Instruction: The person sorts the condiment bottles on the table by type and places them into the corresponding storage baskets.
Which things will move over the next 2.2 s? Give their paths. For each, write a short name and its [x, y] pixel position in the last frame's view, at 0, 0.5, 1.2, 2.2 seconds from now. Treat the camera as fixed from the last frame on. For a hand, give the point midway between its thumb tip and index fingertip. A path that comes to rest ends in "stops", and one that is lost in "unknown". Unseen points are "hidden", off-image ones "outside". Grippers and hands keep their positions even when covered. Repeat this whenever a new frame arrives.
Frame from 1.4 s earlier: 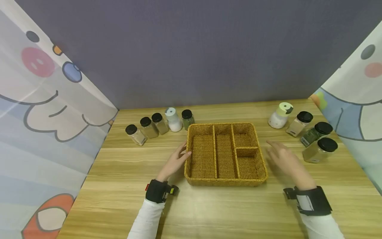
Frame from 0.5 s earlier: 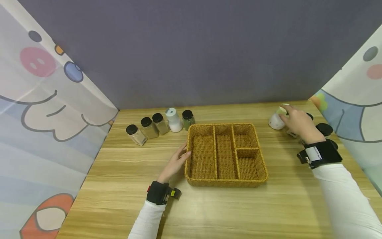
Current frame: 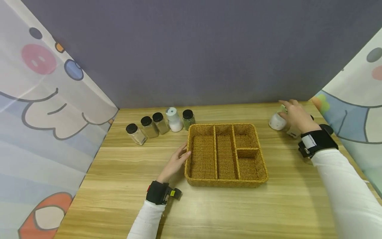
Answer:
white shaker with pale green lid: [279, 119] [279, 118] [277, 118] [266, 108]
right hand: [283, 106] [282, 109] [279, 110] [266, 102]

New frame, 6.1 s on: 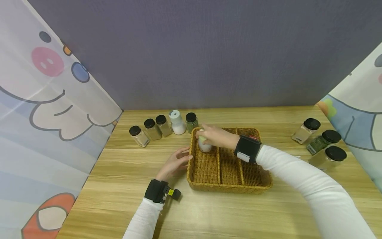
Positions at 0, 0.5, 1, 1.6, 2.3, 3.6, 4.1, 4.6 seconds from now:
right hand: [199, 143] [198, 142] [198, 137] [218, 123] [252, 115] [302, 118] unknown

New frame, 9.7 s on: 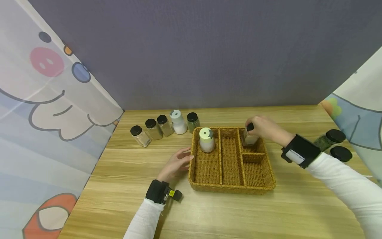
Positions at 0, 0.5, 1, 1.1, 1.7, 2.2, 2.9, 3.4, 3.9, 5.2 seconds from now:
right hand: [249, 131] [249, 133] [247, 132] [247, 133] [249, 130] [262, 127] [300, 133] [317, 141] [332, 147] [339, 151]

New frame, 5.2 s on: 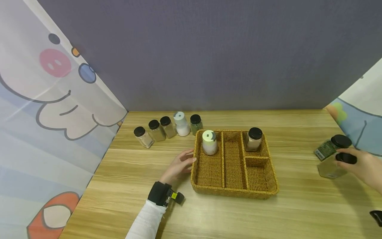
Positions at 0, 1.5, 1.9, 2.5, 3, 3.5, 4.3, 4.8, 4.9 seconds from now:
black-lidded jar of brown powder: [336, 165] [322, 157] [315, 150] [302, 141] [293, 139] [284, 138] [268, 139] [257, 142] [255, 142]
right hand: [345, 156] [329, 150] [321, 141] [306, 133] [296, 130] [285, 128] [268, 128] [255, 131] [252, 131]

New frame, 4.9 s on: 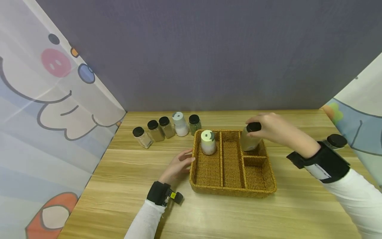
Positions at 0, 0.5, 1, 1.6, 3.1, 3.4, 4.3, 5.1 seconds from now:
black-lidded jar of brown powder: [251, 137] [241, 136] [236, 135] [233, 136] [231, 139] stops
right hand: [249, 130] [238, 129] [232, 129] [229, 129] [227, 134] [227, 135] [227, 136] [228, 130]

